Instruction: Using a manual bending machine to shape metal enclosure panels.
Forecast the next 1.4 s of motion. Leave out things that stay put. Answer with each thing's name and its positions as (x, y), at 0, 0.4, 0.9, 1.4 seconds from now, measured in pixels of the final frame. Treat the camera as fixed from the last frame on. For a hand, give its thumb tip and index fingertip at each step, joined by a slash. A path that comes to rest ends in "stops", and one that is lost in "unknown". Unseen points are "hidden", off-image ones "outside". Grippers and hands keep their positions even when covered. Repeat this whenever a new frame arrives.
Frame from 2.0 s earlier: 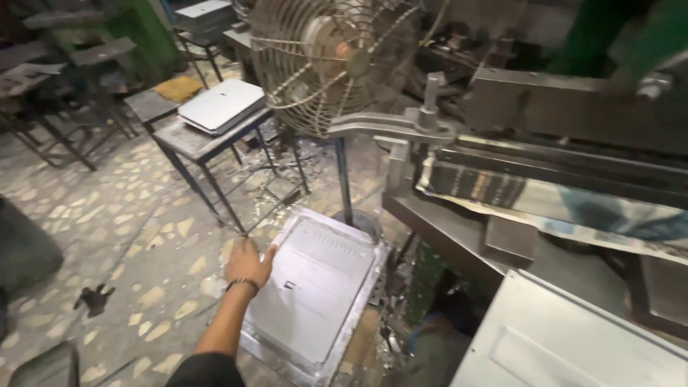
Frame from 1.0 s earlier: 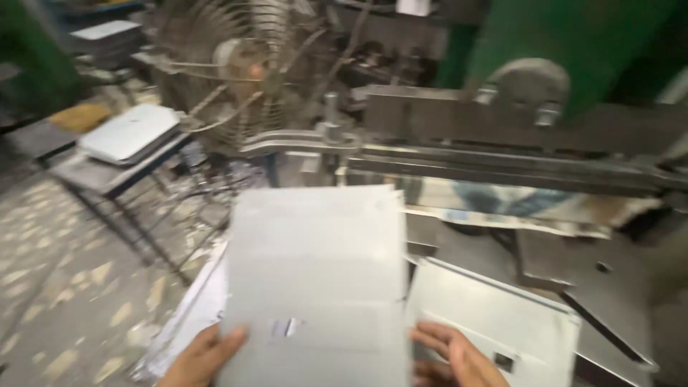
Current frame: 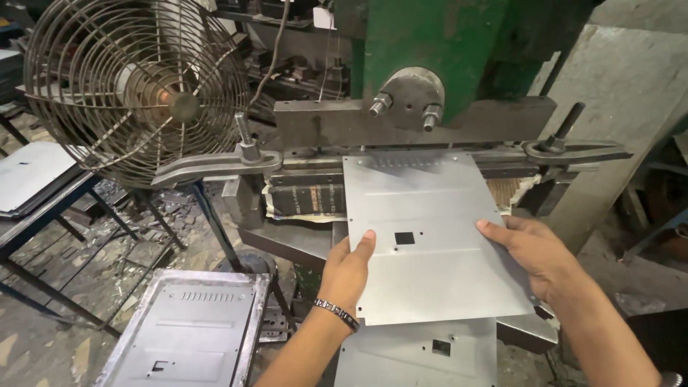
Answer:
gray vented metal panel: (428, 234) (429, 236) (351, 314) (389, 311)
left hand: (371, 233)/(379, 232) (372, 232)/(379, 231) (275, 260)/(290, 265) (336, 246)/(291, 213)
right hand: (481, 224)/(477, 230) (482, 224)/(486, 231) (472, 339)/(484, 329) (456, 319)/(456, 320)

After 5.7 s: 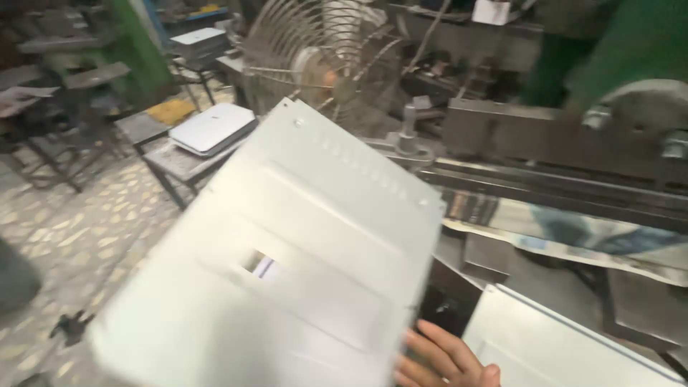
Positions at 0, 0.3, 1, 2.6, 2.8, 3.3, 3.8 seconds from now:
gray vented metal panel: hidden (444, 330) (607, 276) (541, 337) (586, 281) (604, 275) (615, 276)
right hand: (486, 357)/(443, 333) (541, 374)/(557, 365) (679, 287)/(656, 301) unknown

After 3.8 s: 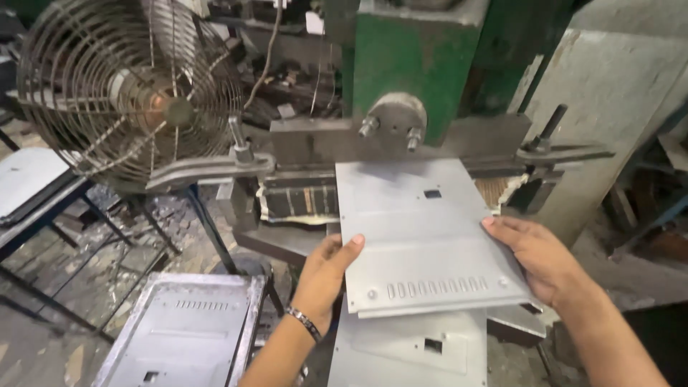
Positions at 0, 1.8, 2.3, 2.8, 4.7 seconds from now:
gray vented metal panel: (421, 234) (406, 339) (406, 339) (406, 339) hidden
gray vented metal panel: (177, 344) (282, 339) (384, 292) (404, 238) (385, 308)
right hand: (488, 227)/(474, 234) (381, 355)/(391, 346) (459, 293)/(467, 296) (464, 223)/(458, 234) (450, 341)/(456, 318)

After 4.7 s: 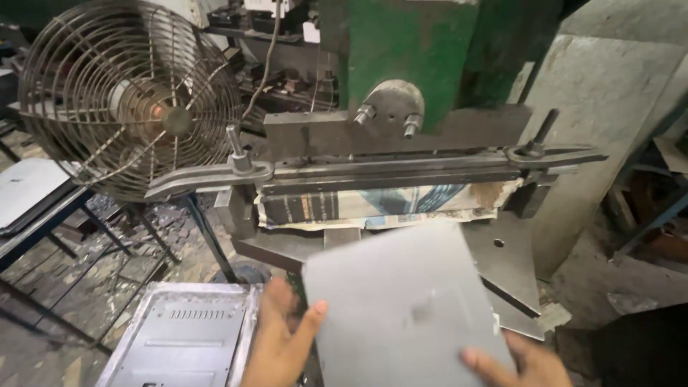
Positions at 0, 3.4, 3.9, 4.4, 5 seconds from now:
gray vented metal panel: (181, 347) outside (84, 354) (389, 306) (418, 239)
left hand: (315, 305)/(279, 273) outside outside unknown

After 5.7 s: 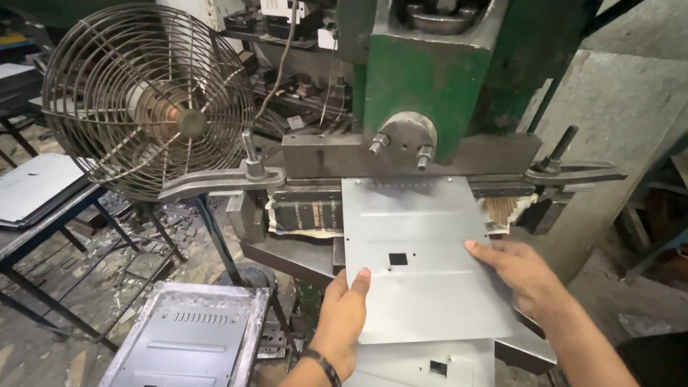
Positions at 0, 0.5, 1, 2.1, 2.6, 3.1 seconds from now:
gray vented metal panel: (419, 256) (363, 317) (367, 335) (419, 254) (425, 340) (422, 360)
left hand: (365, 268)/(366, 264) (294, 330)/(299, 321) (332, 265)/(314, 240) (358, 257)/(368, 279) (329, 362)/(315, 332) (345, 352)/(336, 340)

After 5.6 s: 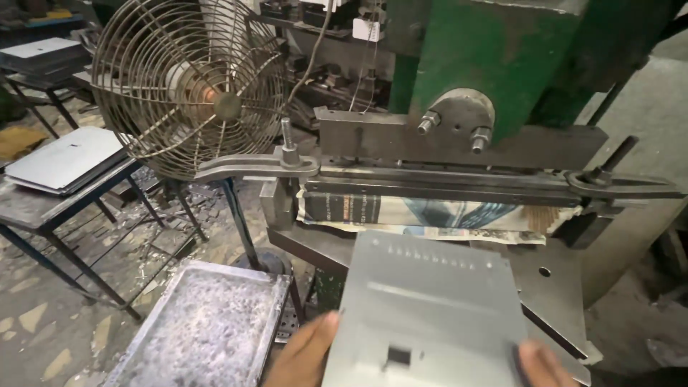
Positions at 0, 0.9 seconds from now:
gray vented metal panel: (428, 328) (459, 262)
left hand: (329, 319)/(351, 321) (385, 236)/(388, 253)
right hand: (532, 354)/(527, 337) (514, 240)/(512, 244)

